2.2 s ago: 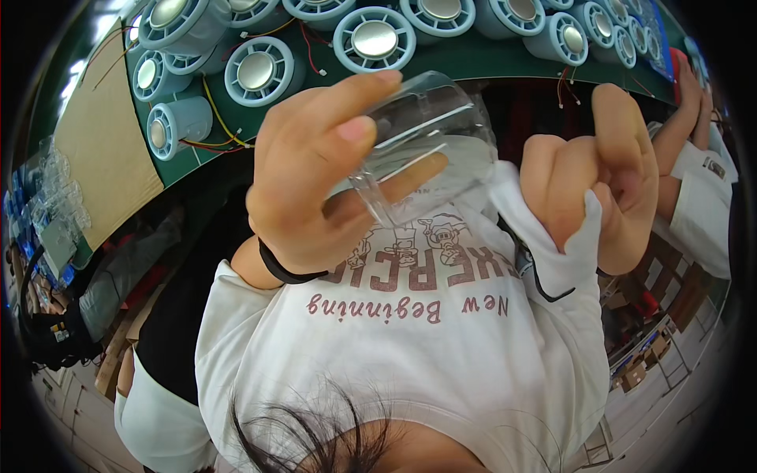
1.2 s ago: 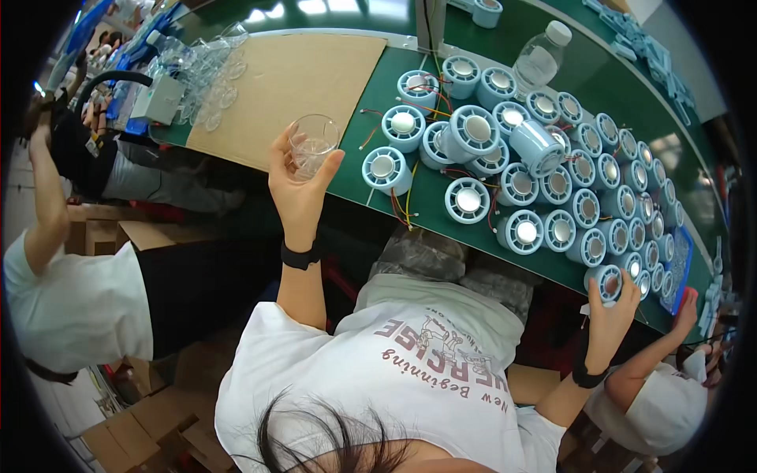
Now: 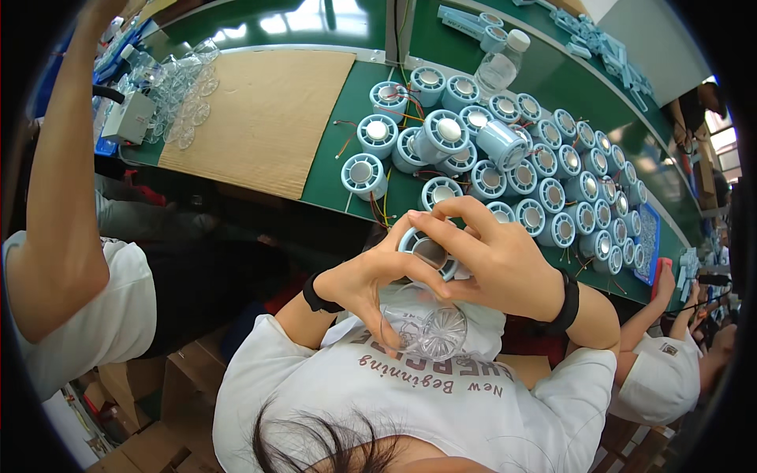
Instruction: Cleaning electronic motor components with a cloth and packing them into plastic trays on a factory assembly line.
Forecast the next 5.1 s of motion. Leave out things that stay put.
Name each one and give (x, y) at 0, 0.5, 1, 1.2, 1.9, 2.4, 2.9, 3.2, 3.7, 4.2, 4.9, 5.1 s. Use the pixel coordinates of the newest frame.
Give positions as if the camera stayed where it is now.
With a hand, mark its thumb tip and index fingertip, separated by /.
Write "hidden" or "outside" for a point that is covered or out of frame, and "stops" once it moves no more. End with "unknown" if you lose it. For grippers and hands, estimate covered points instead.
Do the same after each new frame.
white cleaning cloth: (462, 271) (514, 256) (469, 252) (430, 194) (301, 42) (305, 49) (310, 56) (686, 182) (628, 205) (563, 226) (565, 302) (597, 327)
clear plastic cover: (426, 326) (417, 272) (428, 218) (406, 213) (255, 36) (230, 93) hidden hidden hidden hidden hidden hidden
light blue motor unit: (427, 252) (393, 221) (372, 189) (351, 185) (270, 132) stops
light blue motor unit: (502, 143) (502, 143) (502, 143) (502, 143) (502, 143) (502, 143) (502, 143) (502, 143) (502, 145) (536, 194) (551, 270) (556, 294)
clear plastic cover: (497, 140) (497, 140) (497, 140) (497, 140) (497, 140) (497, 140) (497, 140) (497, 140) (497, 141) (531, 194) (549, 270) (554, 296)
left hand: (389, 360)/(439, 295) (413, 320)/(418, 236) (443, 252)/(404, 187) (420, 242)/(375, 182) (302, 136)/(250, 113) (288, 252)/(277, 235) (336, 265)/(336, 251) (400, 274)/(410, 266) (447, 184)/(457, 152) (496, 240)/(491, 165) (516, 296)/(542, 242) (548, 305)/(558, 272)
right hand: (444, 284)/(420, 223) (497, 254)/(487, 202) (427, 272)/(433, 183) (400, 252)/(406, 169) (232, 37)/(293, 22) (209, 104)/(232, 79) (259, 37)/(242, 30) (704, 158)/(704, 140) (501, 175)/(521, 138) (547, 213)/(545, 165) (589, 307)/(568, 254) (595, 333)/(615, 301)

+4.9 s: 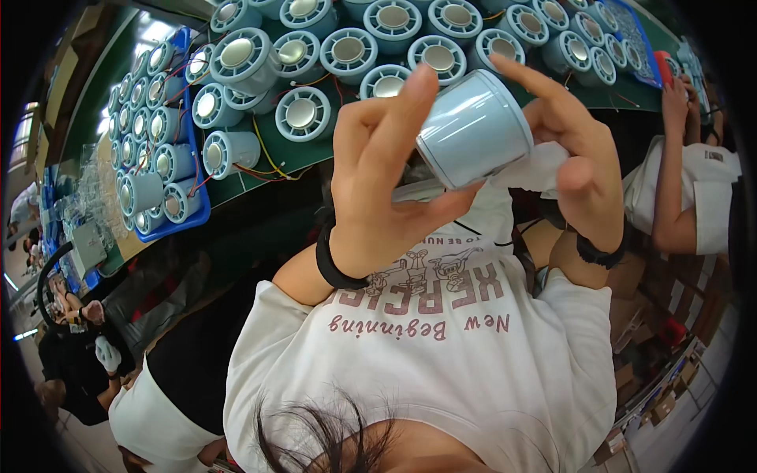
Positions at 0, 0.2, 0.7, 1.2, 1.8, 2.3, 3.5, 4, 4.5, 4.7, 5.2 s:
white cleaning cloth: (535, 168) (616, 181) (581, 187) (563, 168) (577, 166) (587, 148) (590, 148) (544, 134) (544, 152) (541, 153) (568, 125)
light blue motor unit: (473, 130) (517, 158) (561, 150) (572, 141) (580, 133) (586, 116) (579, 123) (535, 112) (537, 105) (535, 100) (533, 90)
clear plastic cover: (467, 134) (512, 164) (560, 155) (569, 146) (577, 137) (582, 120) (577, 125) (532, 117) (534, 109) (531, 104) (531, 93)
left hand: (462, 182)/(426, 95) (510, 181)/(513, 118) (558, 144)/(566, 138) (592, 142)/(581, 134) (603, 148)/(578, 149) (605, 109)/(588, 137) (575, 89)/(591, 126) (543, 93)/(549, 114) (567, 117)/(551, 115) (567, 118)/(553, 118) (564, 110)/(555, 109)
right hand: (577, 175)/(512, 84) (615, 194)/(628, 131) (586, 177)/(596, 174) (571, 168)/(583, 162) (589, 155)/(572, 139) (595, 147)/(582, 129) (595, 152)/(608, 141) (539, 152)/(555, 134) (556, 141)/(534, 124) (554, 139)/(536, 126) (563, 129)/(542, 127)

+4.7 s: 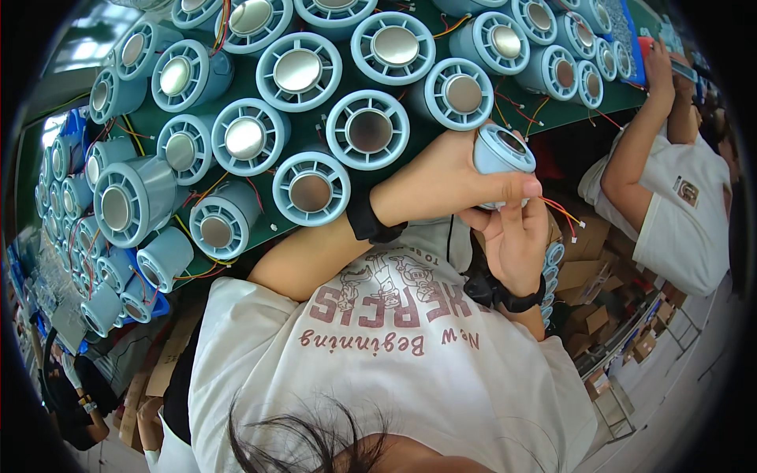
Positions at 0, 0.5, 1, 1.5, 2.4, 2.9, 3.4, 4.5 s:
white cleaning cloth: (503, 203) (538, 168) (537, 229) (511, 268) (535, 262) (550, 257) (487, 163) (436, 339)
light blue motor unit: (503, 160) (504, 144) (495, 225) (440, 267) (513, 202) (484, 255) (437, 137) (436, 135)
clear plastic cover: (498, 168) (500, 155) (484, 226) (429, 267) (352, 274) (340, 294) (315, 290) (422, 335)
left hand: (542, 189)/(521, 158) (540, 173)/(525, 147) (497, 252)/(512, 191) (428, 288)/(442, 234) (392, 282)/(257, 248) (378, 307)/(283, 245) (363, 291)/(245, 299) (389, 330)/(393, 331)
right hand: (520, 190)/(499, 164) (532, 176)/(506, 166) (514, 237)/(531, 173) (458, 310)/(476, 216) (550, 263)/(531, 135) (484, 292)/(524, 193) (445, 157)/(461, 101) (431, 350)/(480, 281)

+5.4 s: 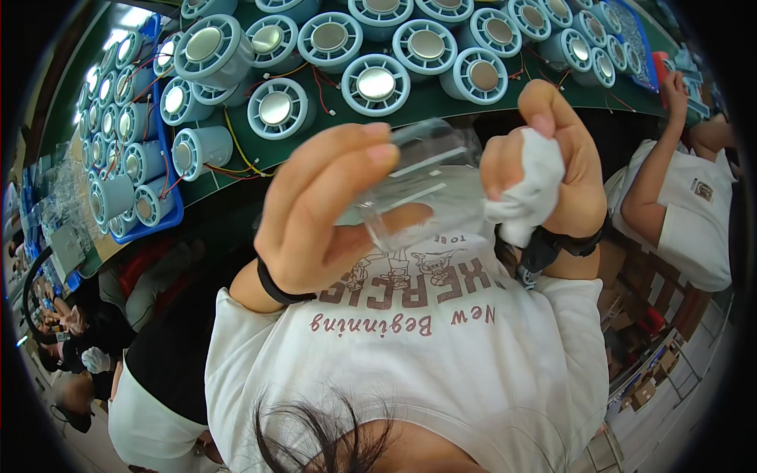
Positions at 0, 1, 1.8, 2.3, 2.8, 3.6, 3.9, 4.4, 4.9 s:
white cleaning cloth: (529, 187) hidden (510, 123) (499, 121) (511, 121) (527, 122) (517, 114) (534, 128) (516, 110)
light blue motor unit: (475, 76) (475, 76) (480, 92) (472, 83) (486, 95) (41, 218) (63, 145) (87, 132) hidden
clear plastic cover: (420, 183) (106, 249) hidden hidden hidden hidden hidden hidden hidden
left hand: (407, 206)/(380, 148) (110, 232)/(99, 253) (245, 190)/(196, 173) (479, 116)/(472, 61) (485, 113)/(471, 86) (37, 216)/(37, 221) (62, 138)/(55, 156) (82, 113)/(70, 134) (49, 105)/(41, 118)
right hand: (513, 197)/(535, 133) (474, 84)/(508, 42) (480, 103)/(499, 50) (471, 115)/(503, 53) (495, 119)/(507, 73) (544, 104)/(556, 80) (531, 93)/(538, 67) (553, 107)/(557, 84) (537, 90)/(537, 66)

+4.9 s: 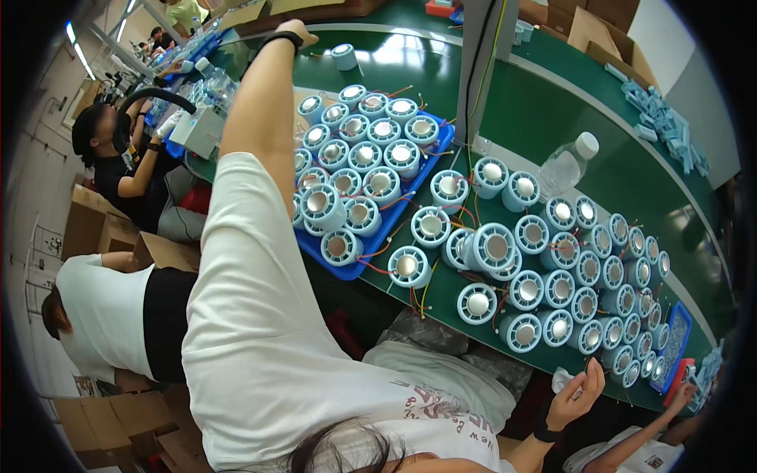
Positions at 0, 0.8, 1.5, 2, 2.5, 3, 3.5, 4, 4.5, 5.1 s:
white cleaning cloth: (564, 381) (578, 385) (508, 413) (543, 423) (560, 418) (555, 425) (671, 346) (669, 313) (618, 380) (568, 392)
light blue motor unit: (343, 57) (346, 40) (466, 413) (514, 419) (538, 394) (546, 404) (693, 294) (668, 280) (661, 304) hidden
light blue motor unit: (522, 332) (522, 332) (522, 332) (522, 332) (522, 332) (522, 332) (522, 332) (522, 332) (516, 337) (543, 386)
left hand: (315, 41)/(299, 37) (348, 45)/(354, 18) (428, 452)/(505, 376) (501, 422)/(572, 345) (509, 408)/(565, 359) (519, 395)/(539, 418) (519, 395)/(553, 393) (510, 351)/(537, 321) (503, 351)/(537, 320) (514, 411)/(547, 325)
right hand: (583, 375)/(594, 363) (598, 382)/(609, 368) (477, 420)/(509, 386) (496, 437)/(557, 375) (521, 421)/(577, 393) (520, 430)/(576, 377) (681, 299)/(690, 296) (665, 286)/(678, 280) (628, 356)/(643, 337) (514, 401)/(567, 365)

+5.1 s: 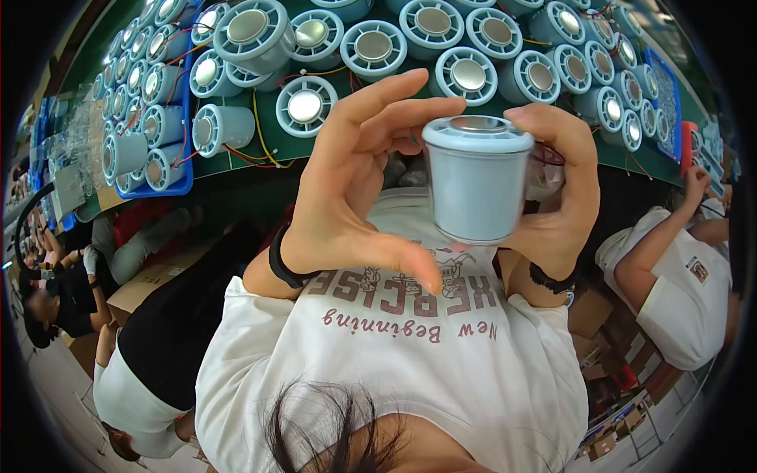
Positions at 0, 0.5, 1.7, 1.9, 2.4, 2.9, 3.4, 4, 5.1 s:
white cleaning cloth: (543, 177) hidden (584, 217) (608, 215) (583, 203) (571, 198) (561, 197) (577, 211) (585, 226)
light blue motor unit: (477, 180) (488, 182) (563, 170) (568, 176) (571, 165) (572, 180) (565, 168) (576, 172) (587, 197)
left hand: (448, 246)/(416, 68) (450, 234)/(463, 131) (583, 169)/(577, 161) (592, 154)/(588, 172) (590, 155)/(584, 168) (601, 189)/(588, 196) (589, 189)/(571, 170) (607, 182)/(583, 184) (613, 209)/(588, 219)
right hand: (456, 221)/(509, 124) (462, 217)/(498, 117) (589, 201)/(591, 191) (605, 205)/(609, 193) (582, 216)/(593, 200) (572, 196)/(580, 186) (555, 204)/(566, 181) (583, 211)/(581, 190) (597, 221)/(582, 200)

